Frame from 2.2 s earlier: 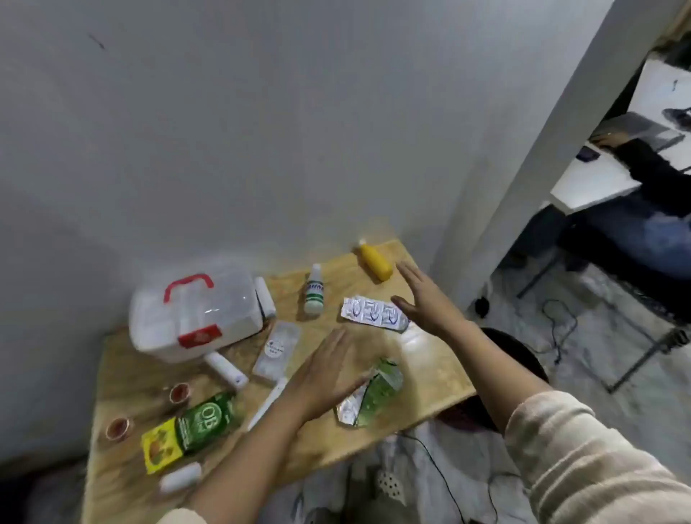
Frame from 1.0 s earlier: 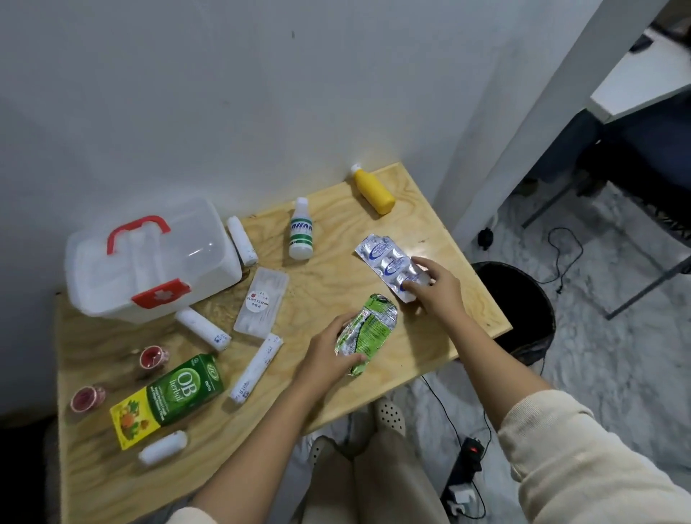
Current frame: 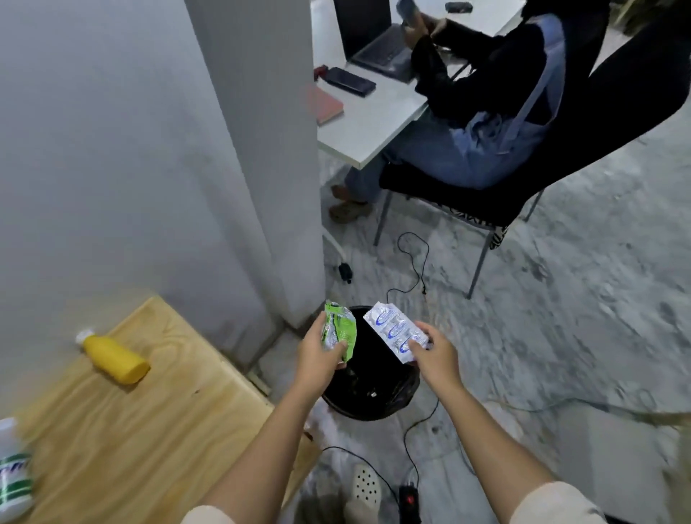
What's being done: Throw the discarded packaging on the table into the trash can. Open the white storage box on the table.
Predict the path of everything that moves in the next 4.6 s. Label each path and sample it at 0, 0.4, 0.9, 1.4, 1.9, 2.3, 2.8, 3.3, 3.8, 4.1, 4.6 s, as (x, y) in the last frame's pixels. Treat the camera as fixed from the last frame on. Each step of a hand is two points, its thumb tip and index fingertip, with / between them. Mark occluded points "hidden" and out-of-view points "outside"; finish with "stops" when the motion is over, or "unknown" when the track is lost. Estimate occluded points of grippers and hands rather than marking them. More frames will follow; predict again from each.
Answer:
green foil wrapper: (339, 330) (354, 333) (344, 349) (329, 370) hidden hidden hidden hidden hidden hidden hidden
silver and blue medicine strip: (396, 331) (388, 358) (373, 382) (373, 382) hidden hidden hidden hidden hidden hidden hidden
left hand: (342, 346)/(331, 312) (354, 348)/(346, 322) (361, 342)/(348, 332) (295, 317)/(287, 304) outside outside outside outside outside outside outside
right hand: (412, 341)/(414, 324) (408, 351)/(405, 338) (395, 347)/(399, 337) (346, 312)/(345, 304) outside outside outside outside outside outside outside

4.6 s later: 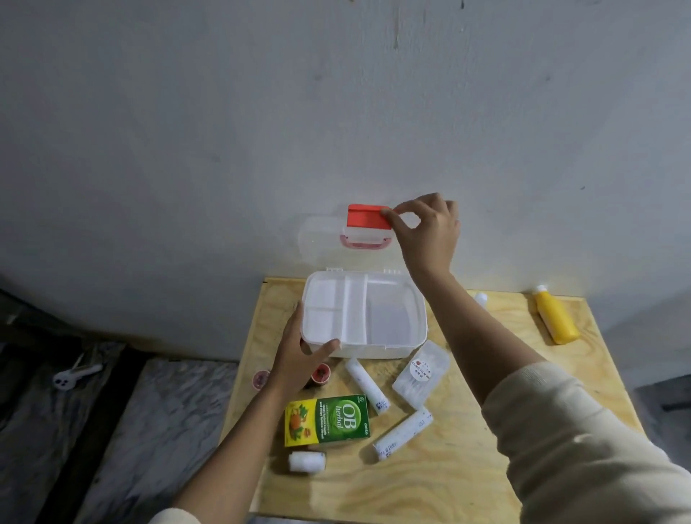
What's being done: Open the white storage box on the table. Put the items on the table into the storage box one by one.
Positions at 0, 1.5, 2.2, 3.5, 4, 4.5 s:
white storage box with clear lid and red handle: (364, 311) (365, 329) stops
green and yellow OB Herbal carton: (327, 420) (327, 420) (327, 420) (386, 325) (376, 328) (377, 334)
left hand: (343, 339)/(316, 297) (316, 354)/(301, 310) (343, 361)/(309, 303) (337, 356)/(318, 297) stops
right hand: (384, 206)/(394, 211) (435, 231)/(435, 225) (360, 395)/(365, 381) (381, 333)/(390, 292) (370, 347)/(377, 307) (446, 353)/(462, 337)

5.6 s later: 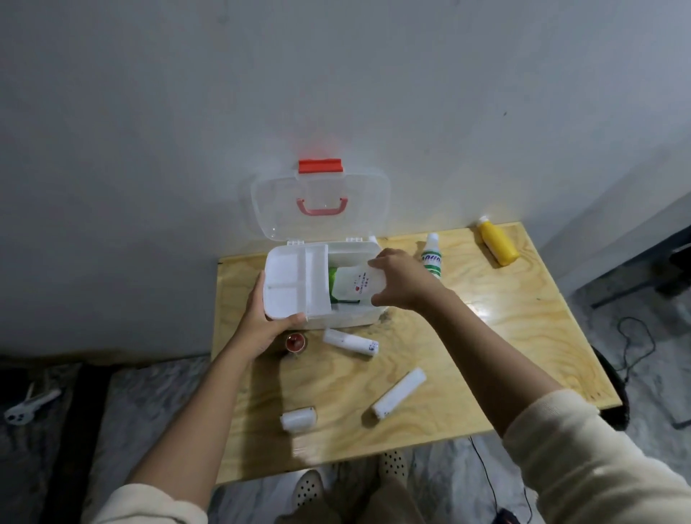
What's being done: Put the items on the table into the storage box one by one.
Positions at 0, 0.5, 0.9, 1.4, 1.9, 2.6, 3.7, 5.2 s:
clear plastic case with round label: (358, 284) (341, 275) (339, 272) (340, 273) (342, 265) stops
white bottle with green label: (432, 256) (432, 256) (432, 256) (432, 256) (429, 256) (426, 233) (341, 288) (341, 291)
yellow bottle with white cap: (498, 242) (498, 242) (498, 242) (498, 242) (498, 242) (498, 242) (498, 242) (444, 238)
left hand: (311, 317)/(275, 265) (304, 318)/(269, 270) (309, 316)/(268, 270) (308, 314)/(272, 265) (322, 319)/(282, 263) (326, 313)/(287, 262) stops
right hand: (373, 298)/(372, 263) (348, 291)/(338, 260) (356, 278)/(344, 262) (356, 277)/(342, 258) (427, 238)/(437, 229) (413, 240)/(429, 227) (340, 303)/(336, 278) (425, 247)/(442, 234)

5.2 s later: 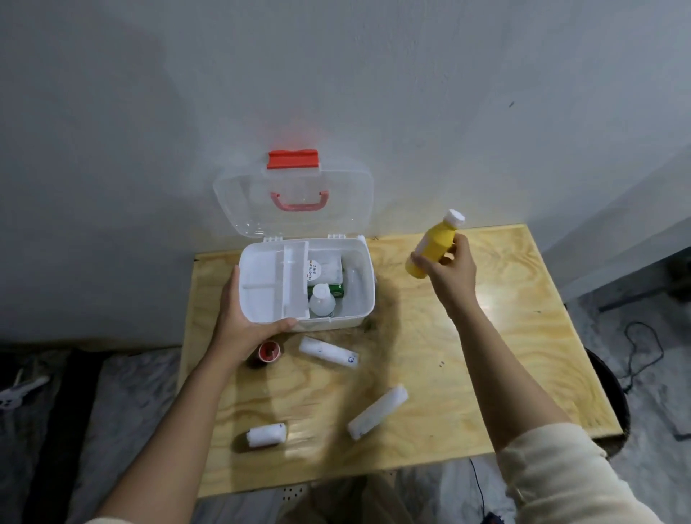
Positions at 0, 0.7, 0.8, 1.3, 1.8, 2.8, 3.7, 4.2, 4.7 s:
yellow bottle with white cap: (434, 245) (335, 290) (335, 291) (334, 298) (319, 306) stops
white bandage roll with blue logo: (329, 352) (329, 352) (329, 352) (329, 352) (329, 352) (318, 343) (357, 306) (355, 280) (352, 291)
long white wrapped bandage roll: (378, 412) (378, 412) (378, 412) (378, 412) (378, 412) (317, 356) (370, 290) (376, 272) (378, 280)
right hand: (413, 254)/(434, 239) (331, 306)/(335, 281) (330, 305)/(335, 281) (337, 300)/(340, 282) (364, 337)/(366, 314) (312, 365)/(317, 352) (338, 304)/(362, 287) (350, 264)/(386, 253) (351, 274)/(385, 264)

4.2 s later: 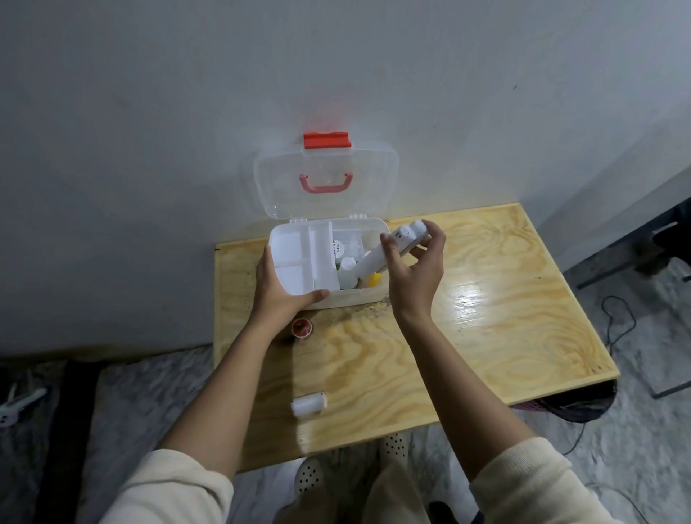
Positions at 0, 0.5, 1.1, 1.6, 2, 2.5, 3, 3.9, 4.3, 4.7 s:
white bandage roll with blue logo: (389, 248) (384, 261) (380, 262) (373, 257) (367, 277) stops
long white wrapped bandage roll: (406, 241) (406, 250) (393, 263) (384, 267) hidden hidden hidden (381, 278) stops
short white gauze roll: (309, 405) (309, 405) (309, 405) (309, 405) (309, 405) (309, 405) (309, 405) (303, 406) (379, 361) (414, 254)
left hand: (332, 291)/(284, 241) (329, 291)/(283, 241) (328, 292)/(282, 241) (328, 292)/(284, 241) (329, 291)/(280, 240) (329, 291)/(278, 241) (328, 291)/(280, 241) (323, 290)/(273, 241) (323, 290)/(269, 243) (323, 292)/(267, 247)
right hand: (388, 232)/(418, 221) (385, 243)/(414, 233) (371, 254)/(388, 255) (367, 265)/(376, 241) (367, 280)/(369, 281) (370, 278)/(368, 278) (366, 276)/(363, 280) (294, 417)/(292, 394) (379, 355)/(379, 346) (411, 251)/(410, 239)

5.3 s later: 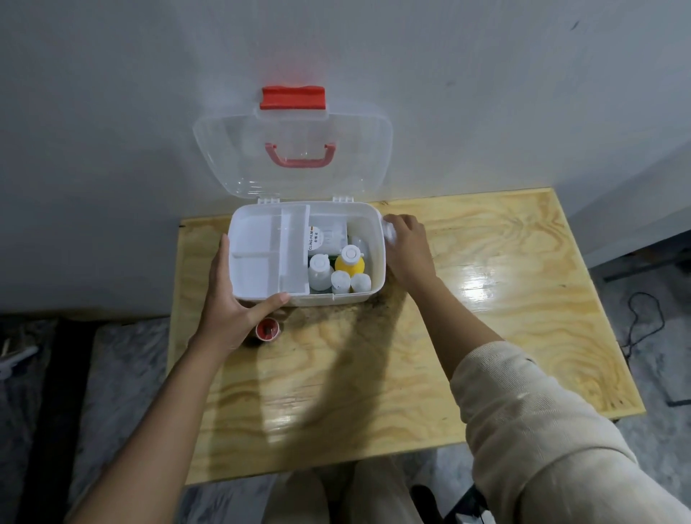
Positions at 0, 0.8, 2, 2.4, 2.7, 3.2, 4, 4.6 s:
white wrapped bandage roll: hidden (420, 250) (308, 227) stops
short white gauze roll: (390, 232) hidden hidden (265, 239) (265, 267) (261, 267) (255, 277) (255, 277)
left hand: (290, 295)/(228, 233) (289, 293)/(225, 235) (277, 294)/(229, 230) (276, 298)/(236, 235) (265, 298)/(234, 236) (254, 297)/(231, 237) (248, 297)/(231, 239) (247, 296)/(233, 240)
right hand: (386, 237)/(388, 219) (421, 272)/(426, 262) (283, 238)/(298, 228) (263, 250)/(255, 218) (260, 273)/(260, 253) (264, 272)/(262, 248) (242, 353)/(254, 325) (218, 363)/(220, 346)

